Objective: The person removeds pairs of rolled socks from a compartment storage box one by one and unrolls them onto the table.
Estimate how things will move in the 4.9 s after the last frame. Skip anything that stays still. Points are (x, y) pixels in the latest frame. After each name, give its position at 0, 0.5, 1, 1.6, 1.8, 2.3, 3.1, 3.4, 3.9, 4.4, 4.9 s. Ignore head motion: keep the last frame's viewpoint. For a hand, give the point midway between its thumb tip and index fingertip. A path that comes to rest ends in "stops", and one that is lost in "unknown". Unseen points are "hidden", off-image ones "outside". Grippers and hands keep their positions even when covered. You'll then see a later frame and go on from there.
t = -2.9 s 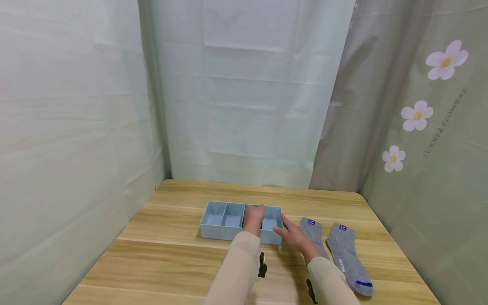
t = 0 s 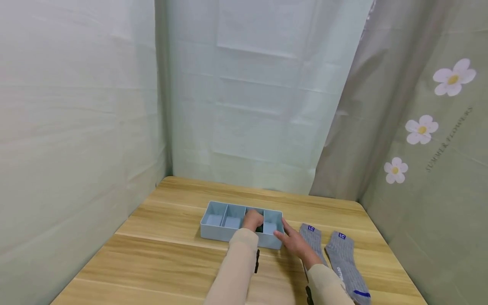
dark green sock with yellow marks: (259, 227) (259, 225) (259, 222) (259, 219) (260, 218) (260, 215) (261, 205) (264, 210) (266, 205) (261, 211) (263, 203)

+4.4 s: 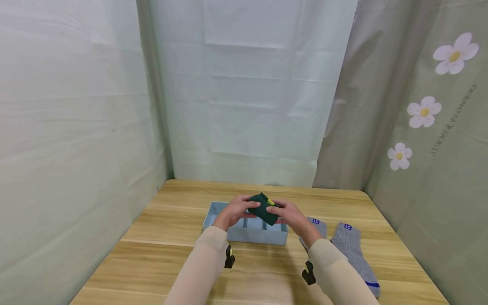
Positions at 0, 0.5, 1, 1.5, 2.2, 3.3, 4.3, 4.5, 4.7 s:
dark green sock with yellow marks: (263, 208) (265, 200) (257, 201) (256, 214) (239, 212) (220, 245) (221, 249) stops
left hand: (252, 202) (255, 201) (248, 199) (248, 208) (231, 206) (211, 240) (208, 248) stops
right hand: (260, 206) (263, 198) (259, 201) (253, 212) (239, 213) (220, 247) (214, 269) (212, 275) (213, 274)

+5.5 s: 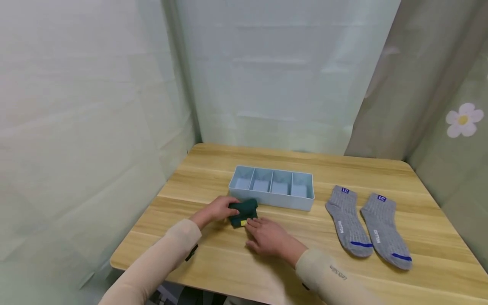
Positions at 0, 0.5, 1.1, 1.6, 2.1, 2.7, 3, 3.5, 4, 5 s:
dark green sock with yellow marks: (243, 212) (236, 213) (232, 211) (229, 212) (228, 213) (226, 212) (225, 210) (224, 209) (223, 209) (218, 207)
left hand: (232, 209) (222, 216) (217, 211) (212, 207) (212, 207) (208, 202) (205, 198) (202, 196) (198, 196) (183, 193)
right hand: (238, 235) (233, 227) (232, 230) (227, 230) stops

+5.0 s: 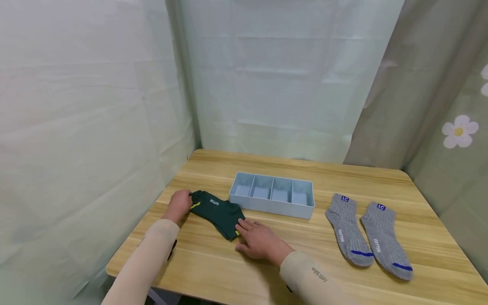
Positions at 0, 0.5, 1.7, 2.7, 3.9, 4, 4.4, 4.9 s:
dark green sock with yellow marks: (218, 213) (217, 212) (213, 211) (211, 211) (203, 208) (202, 207) (201, 207) (206, 207)
left hand: (183, 199) (180, 197) (187, 203) (188, 205) (175, 212) (174, 213) (174, 217) (191, 215)

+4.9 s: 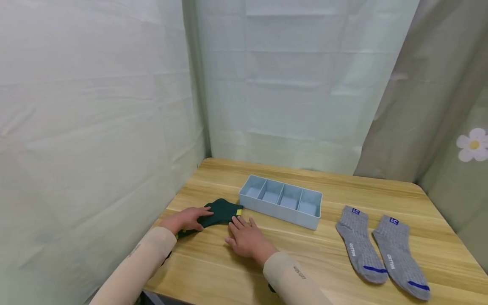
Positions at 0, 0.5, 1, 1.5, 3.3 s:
dark green sock with yellow marks: hidden (184, 251) (208, 254) (222, 251) (222, 227)
left hand: (200, 222) (199, 221) (208, 220) (204, 207) unknown

